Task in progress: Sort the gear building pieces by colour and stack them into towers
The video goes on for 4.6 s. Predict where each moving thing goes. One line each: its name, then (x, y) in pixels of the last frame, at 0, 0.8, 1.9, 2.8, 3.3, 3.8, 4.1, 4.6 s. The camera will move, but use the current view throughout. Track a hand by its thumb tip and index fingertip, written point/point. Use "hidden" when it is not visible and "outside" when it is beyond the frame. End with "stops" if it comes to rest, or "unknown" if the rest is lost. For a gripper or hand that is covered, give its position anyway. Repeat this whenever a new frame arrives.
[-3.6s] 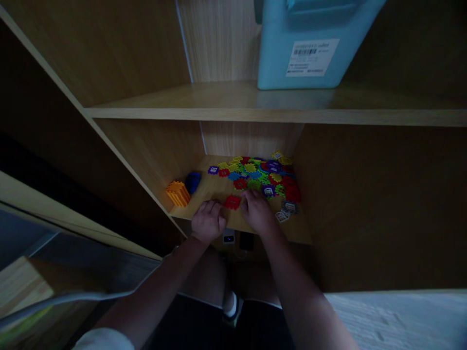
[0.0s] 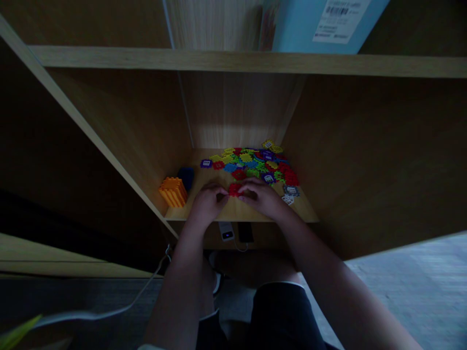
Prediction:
red gear piece: (239, 174) (239, 174) (239, 174) (237, 174) (240, 173) (232, 182) (233, 183) (235, 187)
left hand: (226, 196)/(229, 197) (230, 199)/(233, 201) (231, 200)/(235, 201) (225, 191)/(225, 197) (224, 182)/(225, 180) (226, 187)/(232, 182) (226, 187)/(231, 178) (234, 197)/(230, 179)
right hand: (240, 197)/(238, 194) (242, 195)/(239, 192) (242, 196)/(238, 195) (245, 181)/(239, 178) (248, 177)/(244, 176) (241, 187)/(237, 186) (240, 191)/(239, 186) (242, 194)/(241, 190)

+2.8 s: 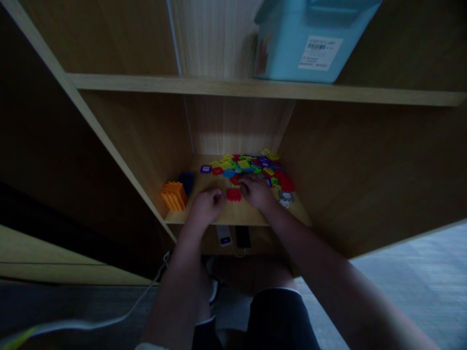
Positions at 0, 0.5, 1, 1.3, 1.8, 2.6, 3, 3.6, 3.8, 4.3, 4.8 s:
red gear piece: (236, 180) (238, 178) (231, 186) (231, 188) stops
left hand: (224, 195)/(224, 201) (222, 187)/(224, 184) (225, 191)/(230, 187) (225, 191)/(229, 183) (232, 202)/(228, 184) (233, 201)/(232, 186) (233, 201)/(233, 186) (233, 201)/(233, 187) (232, 200)/(232, 187) (229, 199)/(231, 186) (229, 198)/(228, 185)
right hand: (243, 186)/(237, 183) (246, 183)/(241, 181) (239, 192)/(235, 190) (237, 195)/(237, 191) (240, 199)/(238, 195) (240, 199)/(239, 195) (240, 200)/(238, 196) (240, 201)/(237, 194) (239, 201)/(237, 194) (262, 185)/(270, 179) (261, 185)/(268, 180)

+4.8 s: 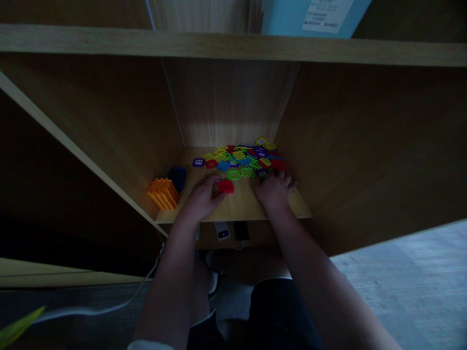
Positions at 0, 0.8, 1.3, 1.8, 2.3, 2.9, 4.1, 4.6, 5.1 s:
red gear piece: (282, 174) (226, 184) (227, 184) (229, 184) (228, 186) (227, 183) stops
left hand: (224, 193)/(223, 179) (227, 189)/(227, 178) (224, 186)/(227, 184) (224, 187)/(227, 185) (224, 188)/(228, 185) (225, 190)/(231, 189) (225, 193)/(222, 176) stops
right hand: (258, 178)/(265, 172) (235, 190)/(228, 186) (235, 186)/(232, 184) (235, 187)/(231, 184) (234, 188)/(230, 188) (230, 192)/(230, 187) (232, 190)/(233, 184) stops

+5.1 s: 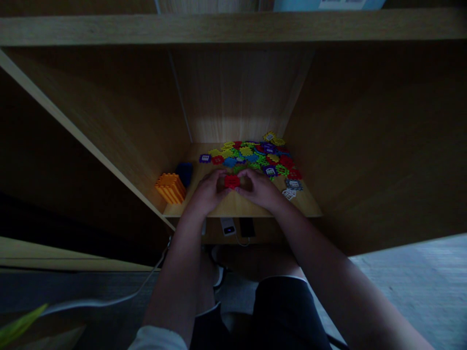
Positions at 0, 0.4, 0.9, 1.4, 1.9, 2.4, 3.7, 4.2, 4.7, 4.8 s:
right hand: (237, 189)/(237, 179) (237, 189)/(237, 179) (238, 188)/(237, 178) (237, 188)/(236, 178) (237, 188)/(236, 178) (237, 188)/(236, 177) (252, 171)/(254, 168) (270, 170)/(276, 167) (257, 170)/(254, 161) (250, 175)/(248, 168)

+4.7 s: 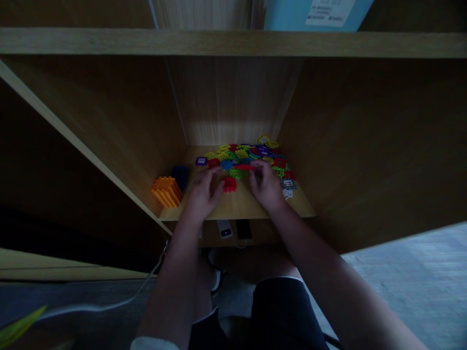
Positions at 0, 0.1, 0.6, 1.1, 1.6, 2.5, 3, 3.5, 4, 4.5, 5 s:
red gear piece: (244, 167) (240, 174) (231, 183) stops
left hand: (223, 183)/(222, 169) (227, 184)/(226, 170) (228, 186)/(228, 185) (222, 186)/(224, 184) (220, 185)/(224, 183) (221, 190)/(219, 173) stops
right hand: (253, 173)/(250, 163) (245, 177)/(244, 170) (236, 187)/(233, 185) (237, 184)/(236, 177) (234, 189)/(235, 185) (233, 186)/(233, 182) (234, 188)/(232, 183) (233, 188)/(232, 184) (233, 188)/(232, 183) (258, 170)/(257, 167) (268, 168)/(271, 167)

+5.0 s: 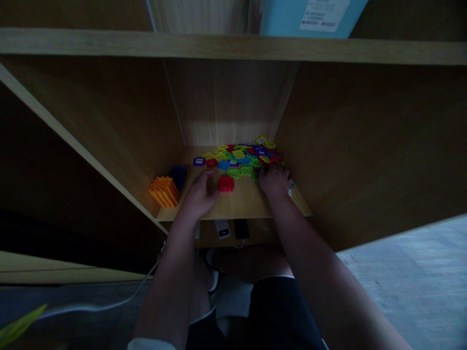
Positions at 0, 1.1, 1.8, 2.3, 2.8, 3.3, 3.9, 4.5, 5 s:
red gear piece: hidden hidden hidden (256, 164) (227, 178) (229, 182) (232, 182) (230, 182) (227, 179)
left hand: (216, 188)/(216, 174) (216, 188)/(217, 175) (216, 189)/(217, 175) (216, 187)/(217, 175) (224, 184)/(224, 175) (224, 185)/(225, 182) (226, 187)/(227, 185) (222, 184)/(224, 181) (217, 182)/(222, 179)
right hand: (265, 168)/(268, 167) (263, 170)/(267, 166) (253, 171)/(261, 165) (260, 165)/(259, 158) (238, 182)/(235, 179) (235, 185)/(231, 183) (234, 185)/(232, 183) (232, 188)/(233, 182) (234, 185)/(236, 181)

